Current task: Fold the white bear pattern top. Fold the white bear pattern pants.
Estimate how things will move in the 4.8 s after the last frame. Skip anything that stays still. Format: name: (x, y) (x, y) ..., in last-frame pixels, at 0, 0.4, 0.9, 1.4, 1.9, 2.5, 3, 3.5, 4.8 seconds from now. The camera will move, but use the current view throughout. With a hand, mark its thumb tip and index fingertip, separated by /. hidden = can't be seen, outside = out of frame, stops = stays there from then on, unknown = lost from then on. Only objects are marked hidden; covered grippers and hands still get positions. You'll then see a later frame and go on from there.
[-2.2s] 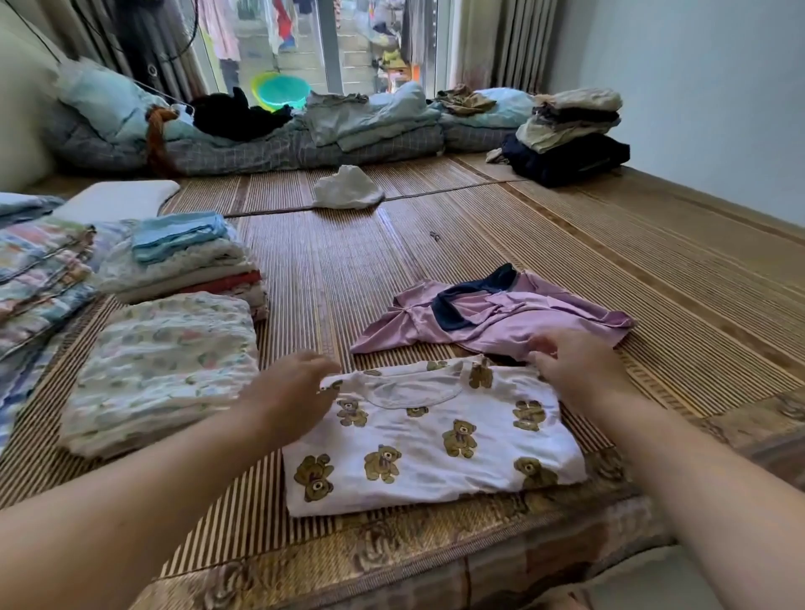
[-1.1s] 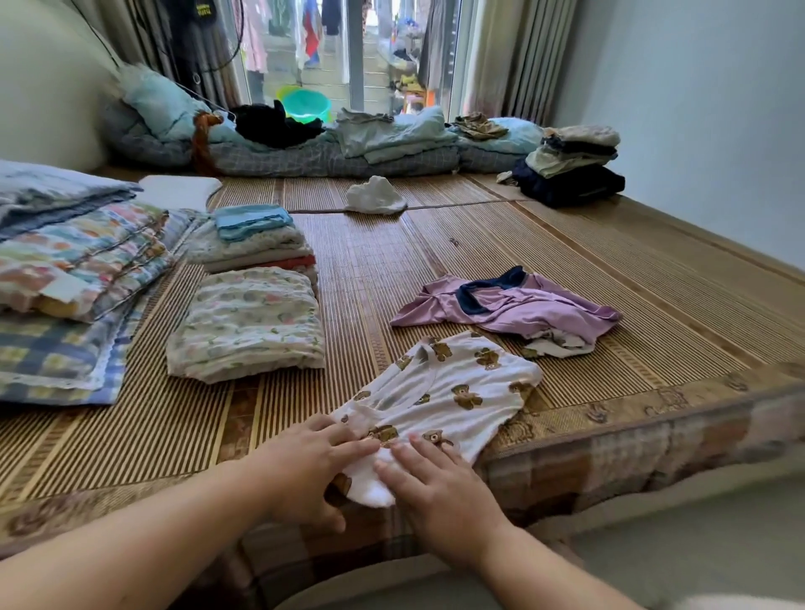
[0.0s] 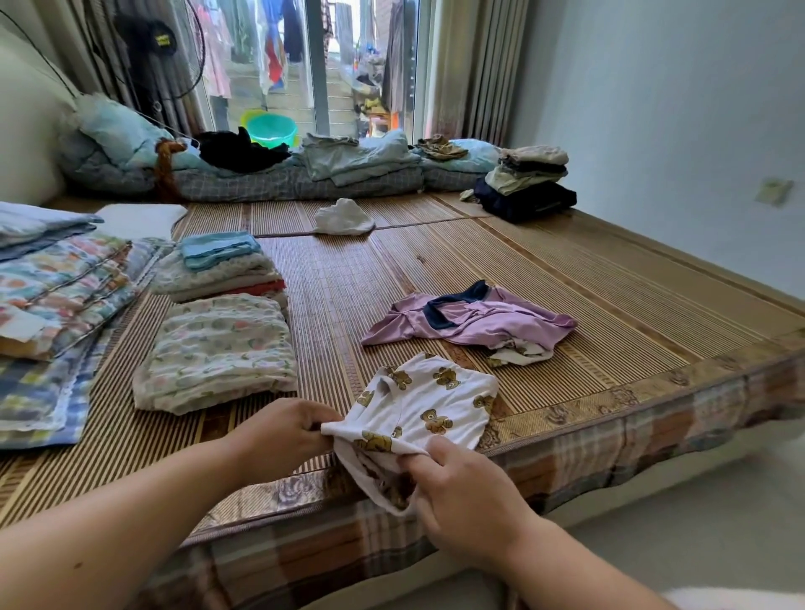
white bear pattern top: (415, 418) (402, 440) (420, 426) (432, 432) (359, 350) (234, 351) (214, 343) stops
pink short-sleeved top with navy collar: (472, 319) (472, 319) (472, 319) (472, 319) (472, 319) (472, 319) (472, 319) (491, 299) (461, 291)
left hand: (345, 439)/(346, 455) (323, 462)/(316, 478) (421, 359)/(406, 358) (405, 401)/(393, 396) (297, 334)/(310, 295) (185, 349)/(167, 309) (391, 341)/(398, 302) (473, 328)/(483, 318) (587, 336)/(588, 294)
right hand: (411, 494)/(399, 478) (436, 515)/(436, 506) (487, 386)/(497, 361) (457, 400)/(463, 402) (383, 306)/(392, 275) (253, 302)/(263, 293) (415, 325)/(420, 295) (527, 326)/(529, 329) unknown

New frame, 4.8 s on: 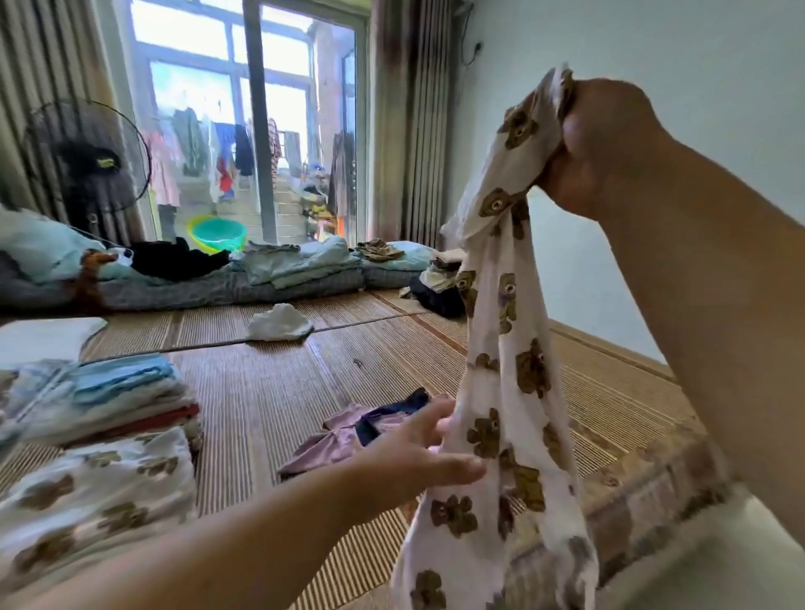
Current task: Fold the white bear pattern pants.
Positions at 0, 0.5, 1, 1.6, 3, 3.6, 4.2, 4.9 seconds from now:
white bear pattern pants: hidden (435, 483) (306, 504) (325, 539) (333, 414) (290, 459) (321, 431) (324, 296)
left hand: (484, 479)/(486, 426) (365, 403)/(369, 410) (277, 388)/(292, 405) (259, 415)/(282, 403) (254, 271)/(224, 274) (289, 251)/(280, 258) (307, 277)/(315, 273) (302, 225)/(302, 228)

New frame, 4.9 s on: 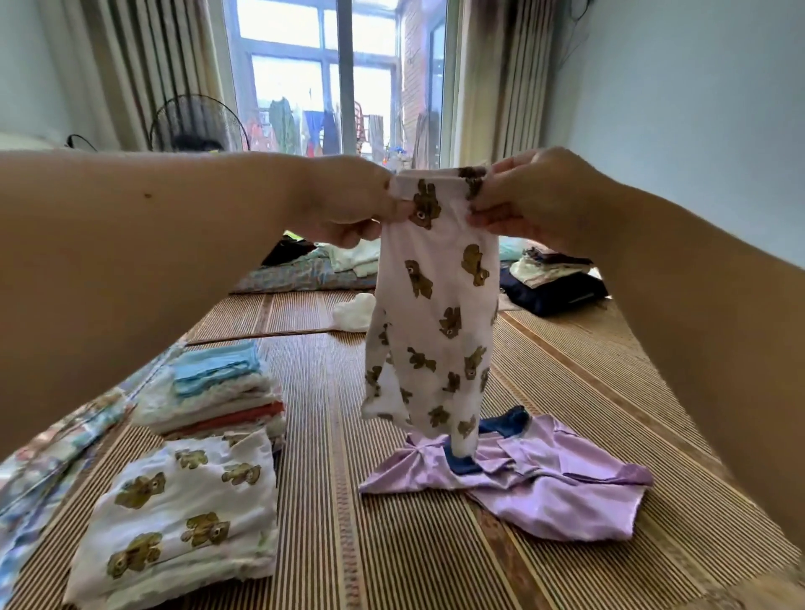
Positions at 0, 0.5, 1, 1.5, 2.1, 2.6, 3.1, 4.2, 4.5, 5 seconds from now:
white bear pattern pants: (434, 308) (442, 371) (480, 381) (464, 378) (491, 404) (422, 373) (401, 425) (393, 575) (398, 565) (398, 580)
left hand: (406, 215)/(406, 219) (399, 227)/(391, 242) (421, 339)/(465, 414) (376, 367)/(391, 360) (468, 258)/(461, 264) (410, 225)/(400, 231) (371, 433)/(362, 433) outside outside outside
right hand: (470, 208)/(469, 200) (445, 197)/(462, 196) (479, 180)/(493, 180) (517, 177)/(525, 173) (486, 225)/(496, 221) (445, 210)/(447, 206) (428, 428)/(415, 407) outside outside outside

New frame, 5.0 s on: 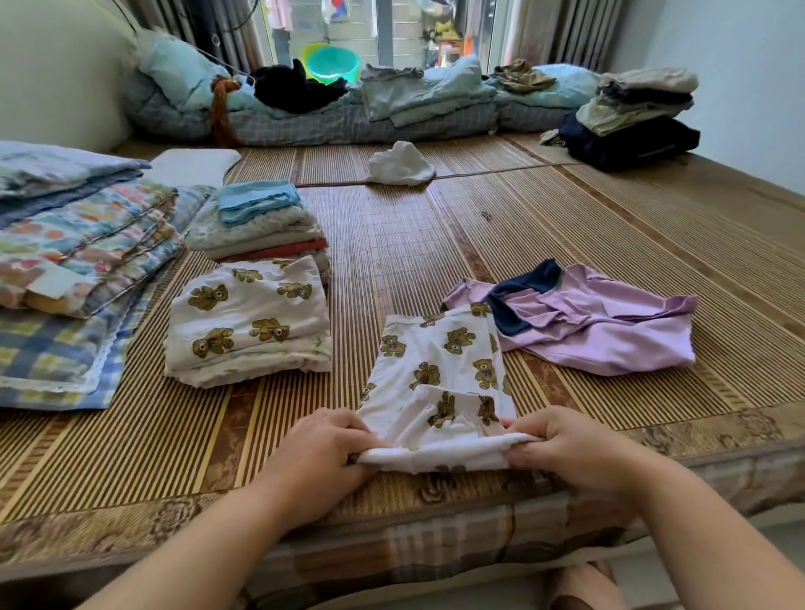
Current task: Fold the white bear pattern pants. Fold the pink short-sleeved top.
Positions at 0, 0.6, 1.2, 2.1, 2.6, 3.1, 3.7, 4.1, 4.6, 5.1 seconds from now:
white bear pattern pants: (436, 392) (434, 377) (440, 382) (252, 299) stops
pink short-sleeved top with navy collar: (585, 321) (585, 321) (585, 321) (585, 321) (585, 321) (563, 333) (539, 384) (528, 388) (524, 350) (511, 267)
left hand: (386, 460)/(403, 448) (400, 312)/(392, 338) (403, 388)/(389, 336) (201, 316)/(201, 274) (412, 309)/(417, 278) (509, 305)/(484, 311) (503, 336)/(569, 325) (418, 370)/(441, 319) (423, 262)/(432, 255) (447, 5)/(463, 5)
right hand: (496, 453)/(490, 468) (503, 308)/(493, 318) (472, 354)/(479, 349) (282, 271)/(280, 237) (428, 315)/(437, 274) (537, 352)/(555, 349) (518, 359)/(512, 332) (594, 313)/(584, 317) (701, 201)/(660, 176) (670, 97)/(672, 89)

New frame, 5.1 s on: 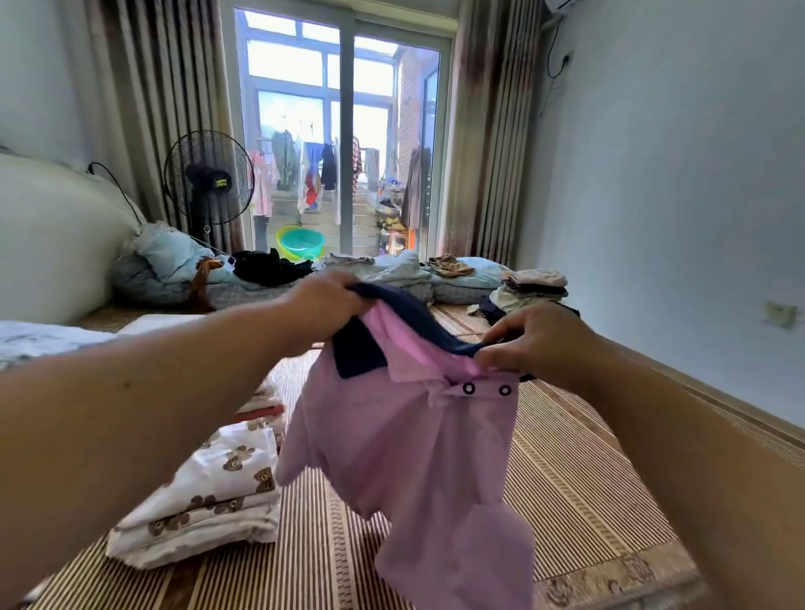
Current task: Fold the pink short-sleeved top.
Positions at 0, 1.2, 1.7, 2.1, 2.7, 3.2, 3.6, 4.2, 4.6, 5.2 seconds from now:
pink short-sleeved top with navy collar: (421, 440) (573, 474) (539, 444) (499, 448) (434, 474) (432, 495) (435, 488) (437, 500) (439, 480) (435, 512)
left hand: (368, 305)/(376, 307) (444, 397)/(444, 363) (451, 357)/(452, 364) (403, 332)/(395, 319) (392, 373)/(383, 379) (371, 417)/(366, 421) (367, 395)/(362, 396) (398, 414)/(389, 417) (392, 388)/(388, 386) (359, 504)/(366, 498)
right hand: (476, 359)/(479, 354) (513, 305)/(533, 310) (569, 293)/(597, 293) (562, 288)/(573, 292) (492, 386)/(492, 386) (523, 441)/(531, 440) (530, 413)/(527, 412) (490, 426)/(505, 429) (504, 394)/(507, 389) (524, 530)/(516, 548)

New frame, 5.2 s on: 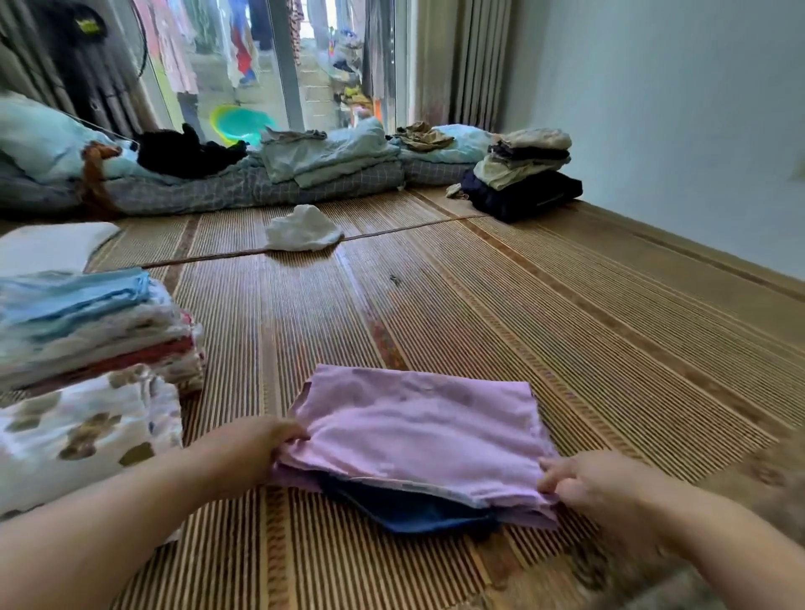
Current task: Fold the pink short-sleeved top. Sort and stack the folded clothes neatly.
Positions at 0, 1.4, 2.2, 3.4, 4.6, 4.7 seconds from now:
pink short-sleeved top with navy collar: (418, 440) (432, 548) (473, 478) (5, 417) outside outside
left hand: (304, 467)/(316, 454) outside (419, 437)/(385, 457) outside outside outside
right hand: (541, 486)/(527, 503) outside (518, 448)/(547, 465) (100, 391)/(84, 332) outside outside

